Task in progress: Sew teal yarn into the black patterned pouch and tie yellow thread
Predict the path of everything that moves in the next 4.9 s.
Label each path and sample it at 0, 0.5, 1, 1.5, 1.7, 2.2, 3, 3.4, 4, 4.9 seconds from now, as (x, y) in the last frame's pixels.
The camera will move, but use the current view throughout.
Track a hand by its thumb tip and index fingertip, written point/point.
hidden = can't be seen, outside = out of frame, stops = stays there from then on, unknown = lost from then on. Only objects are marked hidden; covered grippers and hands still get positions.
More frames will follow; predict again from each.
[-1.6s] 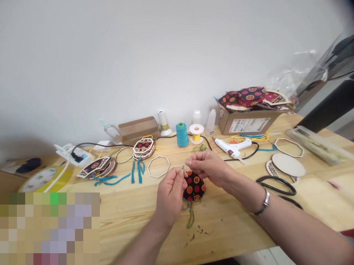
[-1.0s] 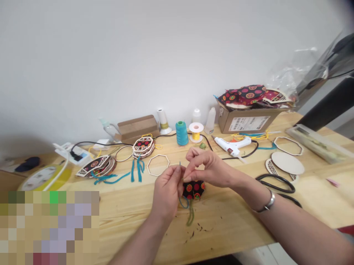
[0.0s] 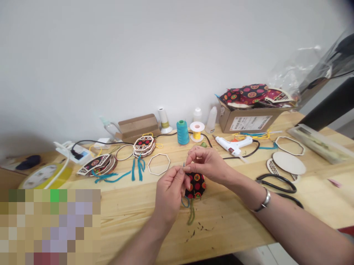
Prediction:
left hand: (185, 169)/(189, 176) (187, 169)/(190, 181) (186, 167)/(191, 172) (187, 167)/(190, 172) (187, 168)/(190, 175) (190, 171)/(193, 175) (182, 168)/(185, 167) (189, 171)/(191, 180) (184, 166)/(186, 167) (184, 165)/(186, 168)
right hand: (183, 168)/(187, 167) (186, 171)/(183, 168) (186, 163)/(191, 168) (188, 160)/(182, 156) (188, 168)/(183, 164) (188, 162)/(191, 165) (206, 138)/(210, 141) (190, 178)/(190, 182) (196, 208)/(194, 220) (194, 224)/(193, 227)

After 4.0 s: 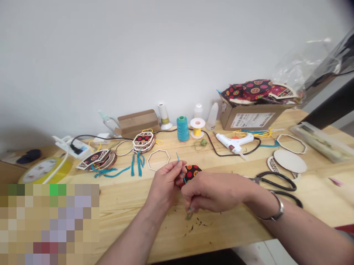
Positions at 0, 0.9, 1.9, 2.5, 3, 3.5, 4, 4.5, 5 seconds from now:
black-handled scissors: (268, 183) (268, 183) (268, 183) (268, 183) (268, 183) (262, 185) (223, 165) (223, 167) (213, 170)
left hand: (184, 162)/(185, 163) (183, 162)/(186, 164) (189, 166)/(189, 179) (188, 165)/(188, 171) (186, 163)/(187, 165) (185, 163)/(186, 164) (185, 162)/(186, 165) (183, 161)/(184, 163) (187, 162)/(187, 167)
right hand: (195, 204)/(192, 216) (193, 220)/(191, 223) (183, 163)/(185, 168) (183, 159)/(186, 165) (233, 161)/(234, 166) (277, 192)/(263, 182) (214, 174)/(213, 160) (213, 175)/(232, 172) (201, 177)/(222, 175)

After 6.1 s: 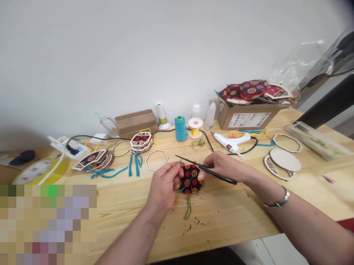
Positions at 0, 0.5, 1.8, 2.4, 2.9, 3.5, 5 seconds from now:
black-handled scissors: (206, 169) (215, 178) (240, 174) (248, 177) stops
teal thread spool: (180, 128) (180, 128) (180, 128) (180, 128) (180, 128) (172, 132) (173, 126)
teal yarn strand: (183, 179) (174, 179) (177, 180) (176, 178) (179, 179) (180, 181) (183, 205)
left hand: (183, 162)/(184, 167) (175, 160)/(175, 162) (178, 160)/(178, 164) (176, 159)/(178, 163) (179, 160)/(182, 167) (178, 160)/(182, 166) (185, 187)/(189, 191)
right hand: (198, 175)/(213, 175) (214, 189)/(226, 181) (244, 166)/(246, 169) (195, 159)/(196, 160) (181, 136)/(180, 142) outside (170, 130)/(177, 127)

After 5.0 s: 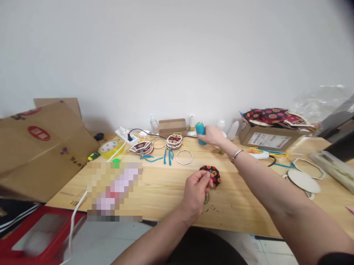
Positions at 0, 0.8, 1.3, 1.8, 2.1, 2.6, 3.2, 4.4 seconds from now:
teal thread spool: (201, 133) (203, 137) (203, 137) (203, 137) (203, 137) (203, 137) (206, 136) (205, 147)
teal yarn strand: (209, 184) (203, 176) (202, 176) (201, 175) (207, 164) (216, 168) hidden hidden
left hand: (212, 172)/(213, 178) (205, 157)/(206, 163) (204, 157)/(204, 163) (203, 157)/(204, 163) (209, 150)/(213, 151) (215, 164)/(221, 166) (215, 167)/(221, 171) (206, 158)/(209, 161)
right hand: (199, 135)/(204, 134) (207, 138)/(210, 133) (218, 133)/(217, 136) (220, 134)/(219, 135) (221, 129)/(222, 131) (218, 120)/(219, 124) (205, 132)/(210, 125) (229, 150)/(227, 148)

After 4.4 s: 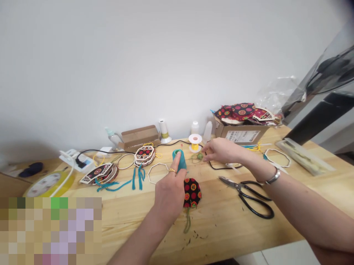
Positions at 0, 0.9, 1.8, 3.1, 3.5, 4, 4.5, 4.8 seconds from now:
teal thread spool: (179, 160) (180, 160) (176, 147) (177, 142) stops
teal yarn strand: hidden hidden (179, 192) (182, 200) (177, 193) (170, 191) (180, 181) (182, 183)
left hand: (180, 176)/(185, 177) (179, 179)/(185, 182) (174, 189)/(181, 186) (189, 178)/(192, 184) (179, 172)/(180, 178) (173, 169)/(175, 173) (181, 173)/(184, 174) (183, 176)/(184, 185)

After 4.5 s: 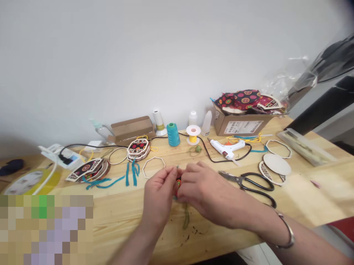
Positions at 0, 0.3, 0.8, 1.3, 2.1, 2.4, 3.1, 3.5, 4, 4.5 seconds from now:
teal yarn strand: (177, 178) (179, 179) (177, 182) (173, 188) (181, 178) (179, 181) (180, 179) stops
left hand: (178, 169)/(181, 170) (180, 172)/(182, 181) (178, 171)/(181, 176) (177, 168)/(179, 170) (181, 172)/(184, 179) (180, 171)/(182, 177) (181, 171)/(181, 181) (182, 173)/(184, 182) stops
right hand: (185, 195)/(186, 203) (184, 176)/(185, 181) (190, 167)/(189, 172) (185, 195)/(187, 203) (188, 165)/(188, 170) (188, 164)/(187, 168) (184, 172)/(185, 177) (185, 171)/(187, 175) (187, 163)/(186, 171) (183, 175)/(181, 171)

